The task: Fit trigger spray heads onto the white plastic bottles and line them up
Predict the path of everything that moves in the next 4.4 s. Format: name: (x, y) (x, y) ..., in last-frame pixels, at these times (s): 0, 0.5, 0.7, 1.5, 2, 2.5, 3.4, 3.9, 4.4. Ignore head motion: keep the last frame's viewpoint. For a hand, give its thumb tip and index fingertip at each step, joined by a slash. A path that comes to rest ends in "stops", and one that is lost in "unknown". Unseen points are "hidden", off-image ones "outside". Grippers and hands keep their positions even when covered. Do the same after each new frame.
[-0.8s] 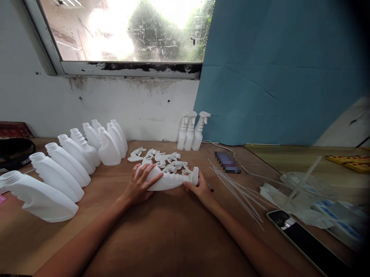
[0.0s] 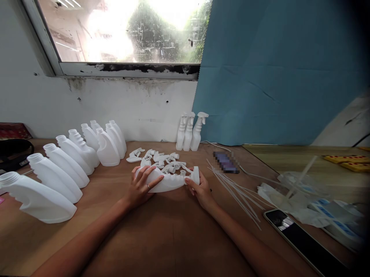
white plastic bottle: (163, 182) (166, 186) (167, 186) (166, 184) (163, 134) (174, 135) stops
white trigger spray head: (194, 176) (196, 181) (197, 181) (203, 177) (161, 106) (175, 117) stops
white trigger spray head: hidden hidden hidden hidden hidden hidden (166, 171) (171, 188) (170, 189)
left hand: (155, 187)/(163, 177) (156, 189)/(165, 179) (156, 190)/(165, 179) (155, 184)/(157, 167) (160, 142)/(156, 137) (175, 144)/(170, 141) (166, 180)/(173, 174) (162, 189)/(168, 185) (168, 195)/(175, 186)
right hand: (187, 178)/(189, 170) (188, 180)/(185, 175) (188, 181)/(185, 177) (198, 176)/(191, 166) (183, 188)/(176, 181) (180, 187)/(179, 188) (184, 181)/(179, 181) (181, 186)/(174, 183) (174, 195)/(170, 187)

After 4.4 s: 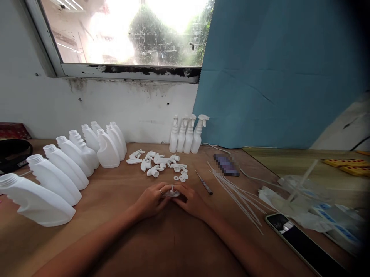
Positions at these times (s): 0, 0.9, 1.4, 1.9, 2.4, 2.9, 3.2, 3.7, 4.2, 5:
thin translucent dip tube: hidden hidden (233, 178) (234, 163) (225, 162) (201, 169) (195, 173) (173, 180) (155, 159) (178, 158)
left hand: (169, 198)/(175, 189) (169, 197)/(170, 188) (168, 197)/(172, 188) (169, 198)/(172, 189) (171, 200)/(173, 188) (171, 200)/(174, 189) (171, 201)/(176, 188) (172, 201)/(176, 190) (170, 194)/(165, 187) (121, 159)/(98, 151)
right hand: (175, 198)/(171, 189) (205, 173)/(200, 172) (223, 171)/(222, 173) (231, 163)/(227, 156) (210, 166)/(206, 165) (182, 183)/(180, 184) (175, 186)/(174, 190) (172, 188)/(174, 194) (175, 198)/(166, 186) (186, 196)/(177, 181)

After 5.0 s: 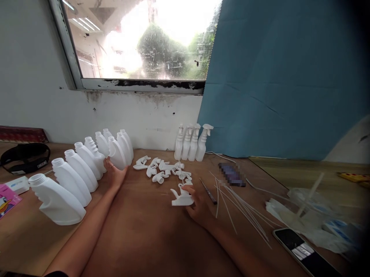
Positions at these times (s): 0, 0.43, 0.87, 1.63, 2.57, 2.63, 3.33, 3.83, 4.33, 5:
white plastic bottle: (117, 155) (135, 161) (153, 170) (153, 172) (167, 184) (166, 184) (168, 187) stops
white trigger spray head: (183, 199) (210, 183) (233, 172) (236, 173) (199, 184) stops
thin translucent dip tube: (183, 166) (195, 166) (202, 168) (204, 169) hidden hidden hidden hidden hidden hidden
left hand: (129, 165)/(109, 157) (137, 172)/(127, 157) (144, 179)/(146, 164) (143, 180)/(147, 165) (152, 191)/(162, 177) (152, 191)/(163, 177) (152, 192)/(165, 179) stops
right hand: (190, 204)/(182, 189) (206, 187)/(208, 176) (234, 174)/(232, 178) (238, 174)/(238, 181) (196, 189)/(196, 182) (196, 189)/(196, 181) (192, 190)/(197, 180) (193, 189)/(198, 181) (193, 190)/(198, 180) (195, 188)/(197, 179)

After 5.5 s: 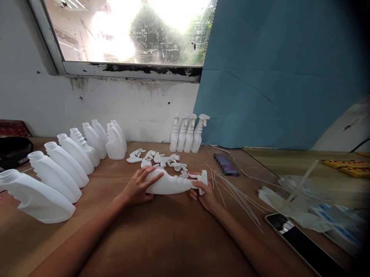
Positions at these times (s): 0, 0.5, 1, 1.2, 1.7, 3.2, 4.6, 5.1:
white plastic bottle: (166, 183) (166, 183) (159, 144) (158, 136) (168, 136) stops
white trigger spray head: (201, 181) (206, 178) (162, 123) (154, 113) (170, 117) stops
thin translucent dip tube: (212, 181) (212, 181) (212, 181) (212, 181) (212, 181) (212, 181) (213, 190) (217, 150)
left hand: (150, 190)/(163, 173) (153, 181)/(157, 165) unknown
right hand: (193, 181)/(190, 175) (200, 179)/(192, 167) (181, 192)/(177, 179) (180, 193)/(177, 181) (180, 192)/(177, 180) (182, 190)/(177, 187) (212, 177)/(211, 172) (213, 165)/(212, 162)

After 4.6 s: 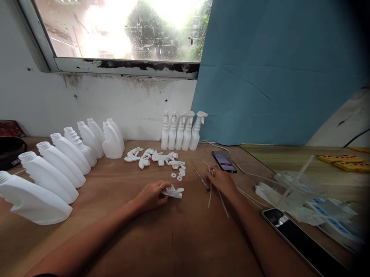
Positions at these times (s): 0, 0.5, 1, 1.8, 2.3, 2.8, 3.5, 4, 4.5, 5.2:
white plastic bottle: (112, 142) (112, 142) (112, 142) (112, 142) (112, 142) (112, 142) (112, 141) (149, 160) (150, 161) (162, 171)
white trigger spray head: (173, 192) (174, 192) (174, 192) (175, 194) (171, 193) (173, 184) (190, 169) (227, 161) (229, 161) (198, 169)
thin translucent dip tube: (210, 187) (214, 147) (188, 176) (185, 161) (169, 166) (149, 156) (157, 163) (196, 156) (197, 157) hidden
left hand: (165, 195)/(172, 188) (166, 197)/(173, 185) (166, 197)/(173, 185) (170, 198)/(177, 185) (169, 199)/(176, 189) (169, 191)/(168, 179) (123, 152)/(105, 146) (139, 172)/(141, 160) (140, 173)/(143, 161) (148, 180)/(157, 171)
right hand: (209, 174)/(209, 169) (211, 162)/(209, 159) (186, 180)/(188, 182) (176, 183)/(176, 186) (172, 186)/(177, 192) (175, 190)/(177, 184) (194, 169)/(189, 168) (230, 160)/(225, 159) (234, 160)/(228, 159) (200, 169)/(196, 164)

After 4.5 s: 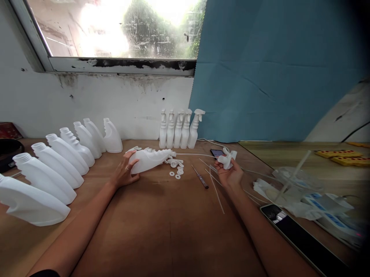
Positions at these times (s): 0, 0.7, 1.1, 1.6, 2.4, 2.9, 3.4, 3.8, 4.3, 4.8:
white plastic bottle: (147, 160) (160, 170) (161, 172) stops
white trigger spray head: (227, 158) (195, 167) (195, 168) (195, 170) stops
left hand: (138, 172)/(140, 160) (146, 179)/(154, 170) (146, 182)/(156, 173) stops
right hand: (232, 158)/(226, 156) (197, 167)/(194, 162) (189, 173)/(191, 166) (189, 174)/(192, 167) (189, 174)/(192, 167) (190, 173)/(193, 165) (189, 174)/(190, 169) (189, 175)/(191, 169) stops

